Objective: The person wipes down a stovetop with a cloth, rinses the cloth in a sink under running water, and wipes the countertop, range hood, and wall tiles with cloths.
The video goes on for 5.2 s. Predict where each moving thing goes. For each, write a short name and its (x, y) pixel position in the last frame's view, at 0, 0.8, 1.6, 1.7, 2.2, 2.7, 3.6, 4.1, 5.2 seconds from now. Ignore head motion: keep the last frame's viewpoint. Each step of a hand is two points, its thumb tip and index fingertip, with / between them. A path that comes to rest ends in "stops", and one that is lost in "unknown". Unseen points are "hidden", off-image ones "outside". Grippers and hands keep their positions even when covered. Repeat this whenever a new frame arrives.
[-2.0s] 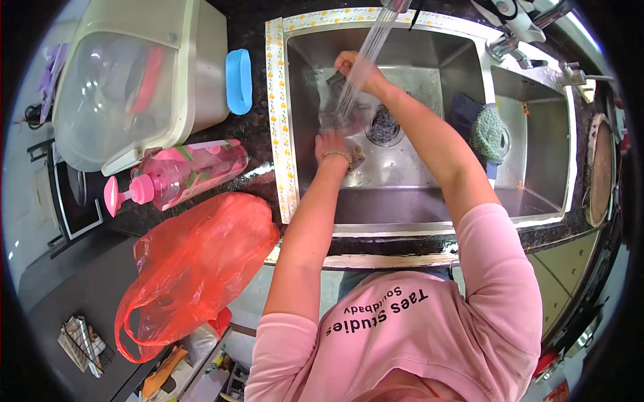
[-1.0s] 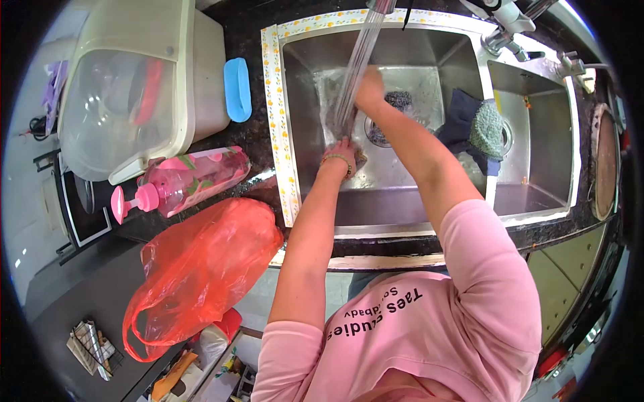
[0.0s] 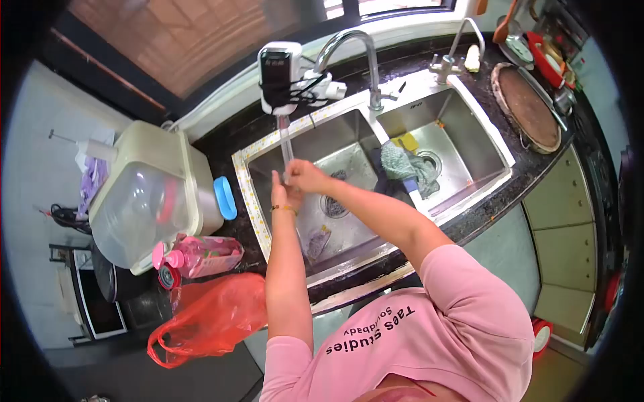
grey cleaning cloth: (289, 183) (305, 166) (336, 137) (354, 128) (349, 186) (294, 175) (291, 168) (295, 169) (280, 167)
left hand: (277, 171)/(293, 170) (294, 154)/(299, 154) (314, 137)/(317, 132) (316, 143)/(320, 140) (303, 185)/(306, 184) (284, 180)/(291, 177) (281, 171)/(291, 166) (286, 165)/(283, 155) (266, 159)/(275, 157)
right hand: (287, 183)/(289, 178) (310, 152)/(307, 158) (330, 131)/(328, 124) (345, 130)/(342, 120) (344, 190)/(352, 190) (292, 151)/(283, 157) (290, 153)/(287, 148) (295, 149)/(285, 159) (282, 139)/(279, 147)

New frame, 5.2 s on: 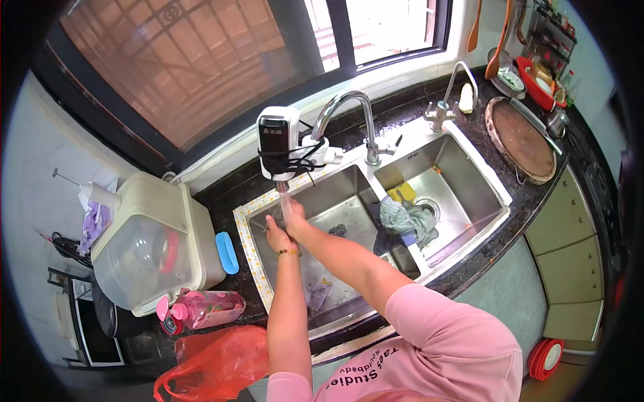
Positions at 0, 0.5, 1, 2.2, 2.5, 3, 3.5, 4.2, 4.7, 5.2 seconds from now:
grey cleaning cloth: (281, 223) (290, 211) (289, 218) (299, 230) (296, 226) (297, 226) (346, 207) (384, 189) (468, 244) (554, 278)
left hand: (267, 216)/(276, 213) (282, 201)/(290, 199) (287, 214)/(291, 208) (287, 225)/(295, 221) (293, 220)/(296, 217) (302, 223)/(300, 219) (342, 215)/(342, 221) (369, 196)/(362, 188) (459, 212)/(458, 205) (568, 259)/(569, 259)
right hand: (282, 195)/(279, 203) (288, 208)/(287, 215) (289, 207)/(286, 200) (292, 207)/(287, 206) (284, 212)/(277, 207) (287, 202)/(285, 209) (349, 180)/(347, 189) (397, 153)/(394, 159) (487, 247)/(483, 242) (551, 280)/(543, 277)

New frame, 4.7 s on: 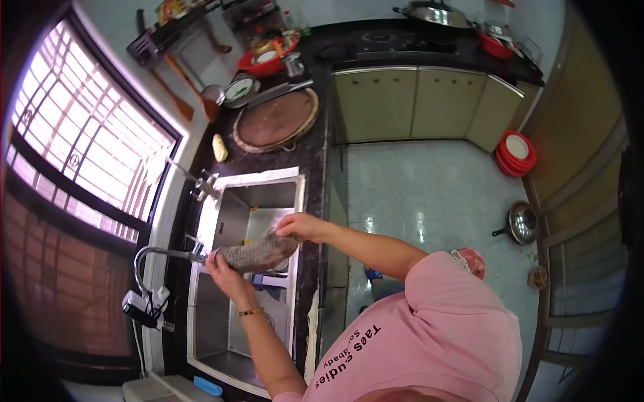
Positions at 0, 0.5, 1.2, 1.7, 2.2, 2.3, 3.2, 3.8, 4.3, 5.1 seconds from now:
grey cleaning cloth: (258, 253) (379, 161) (424, 104) (425, 54) (418, 44) (416, 44) (402, 38) (385, 29) (362, 31) (378, 41)
left hand: (219, 255)/(218, 250) (372, 135)/(373, 134) (426, 93)/(428, 98) (409, 58)/(412, 62) (389, 44)/(390, 47) (391, 40)/(393, 43) (371, 36)/(373, 38) (368, 48)/(368, 47) (368, 47)/(368, 46) (367, 42)/(367, 43)
right hand: (279, 234)/(277, 233) (390, 159)/(385, 165) (430, 102)/(422, 101) (436, 50)/(429, 49) (410, 48)/(413, 44) (406, 49)/(410, 46) (391, 35)/(397, 35) (373, 34)/(377, 31) (346, 33)/(355, 32) (371, 45)/(373, 42)

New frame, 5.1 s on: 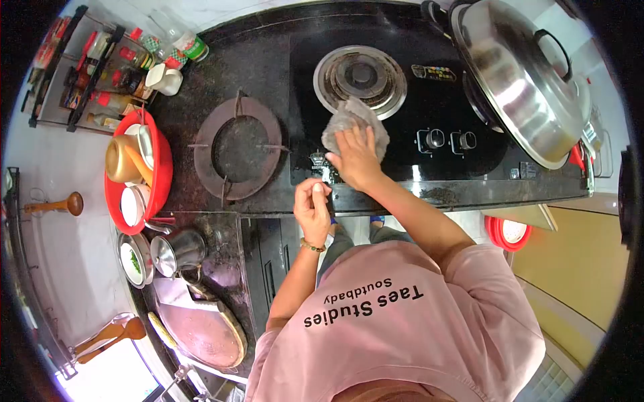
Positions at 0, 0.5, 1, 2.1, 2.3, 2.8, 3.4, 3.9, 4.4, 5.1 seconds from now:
grey cleaning cloth: (354, 129) (395, 152) (321, 138) (386, 5) (396, 24) (335, 19) (248, 85) (269, 101) (271, 121) (334, 68)
round cast-iron burner grate: (238, 148) (238, 148) (238, 148) (238, 148) (238, 148) (238, 148) (238, 148) (238, 148) (232, 167) (280, 112)
left hand: (317, 186)/(319, 182) (300, 201)/(302, 198) (248, 222)/(247, 217) (237, 210)/(235, 207) (231, 216)/(230, 214) (224, 209)/(224, 208) (221, 220)/(221, 220) (203, 221)/(197, 218) (204, 214)/(198, 211) (220, 155)/(218, 153)
right hand: (331, 152)/(339, 131) (401, 158)/(411, 128) (317, 169)/(326, 128) (391, 6)/(397, 5) (384, 21)/(395, 17) (321, 23)/(332, 20) (250, 94)/(247, 93) (260, 88)/(254, 86) (263, 113)/(251, 111) (345, 63)/(334, 58)

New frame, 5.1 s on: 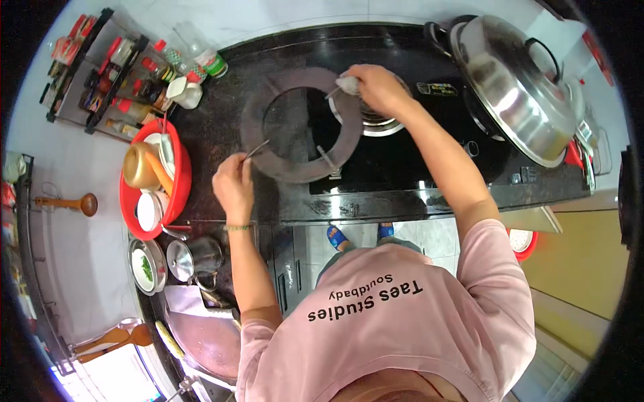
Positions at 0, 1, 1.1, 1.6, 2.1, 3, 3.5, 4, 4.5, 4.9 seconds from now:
grey cleaning cloth: (350, 85) (424, 97) (426, 97) (433, 132) (377, 166) (289, 150) (300, 107) outside outside outside
round cast-iron burner grate: (302, 125) (371, 95) stops
left hand: (247, 161)/(244, 159) (322, 94)/(319, 93) (322, 94)/(318, 91) (311, 129)/(303, 119) (276, 199)/(273, 194) (267, 199)/(261, 194) (271, 200)/(264, 196) stops
right hand: (360, 81)/(350, 77) (430, 88)/(422, 79) (430, 88)/(424, 78) (439, 118)/(435, 111) (371, 201)/(372, 166) (294, 163)/(287, 151) (307, 98)/(306, 93) outside unknown

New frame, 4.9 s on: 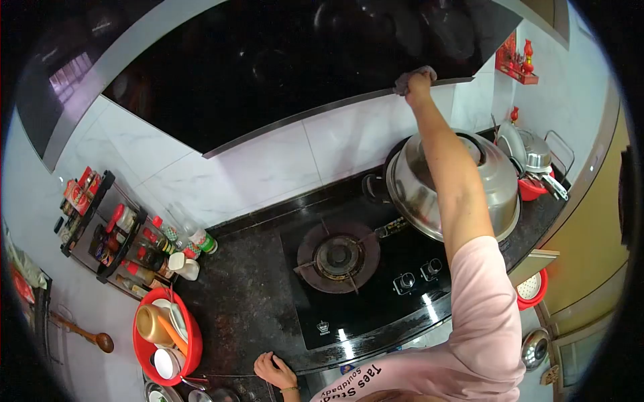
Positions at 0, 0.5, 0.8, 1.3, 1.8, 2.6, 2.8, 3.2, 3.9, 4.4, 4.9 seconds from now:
grey cleaning cloth: (412, 79) (364, 80) (343, 115) (272, 317) (279, 341) (280, 345) (279, 343) (279, 342) (271, 325) (285, 336) (267, 268)
left hand: (275, 358)/(271, 356) (275, 357)/(272, 355) (272, 356)/(267, 352) (270, 363)/(263, 360) (276, 373)/(267, 372) outside outside outside outside outside outside
right hand: (407, 73)/(418, 64) (360, 84)/(370, 72) (344, 118)/(342, 112) (270, 309)/(264, 300) (291, 340)/(277, 335) (292, 348)/(288, 342) (293, 346)/(287, 338) (290, 346)/(285, 336) (278, 343)/(281, 331) (286, 353)/(286, 335) (256, 285)/(270, 262)

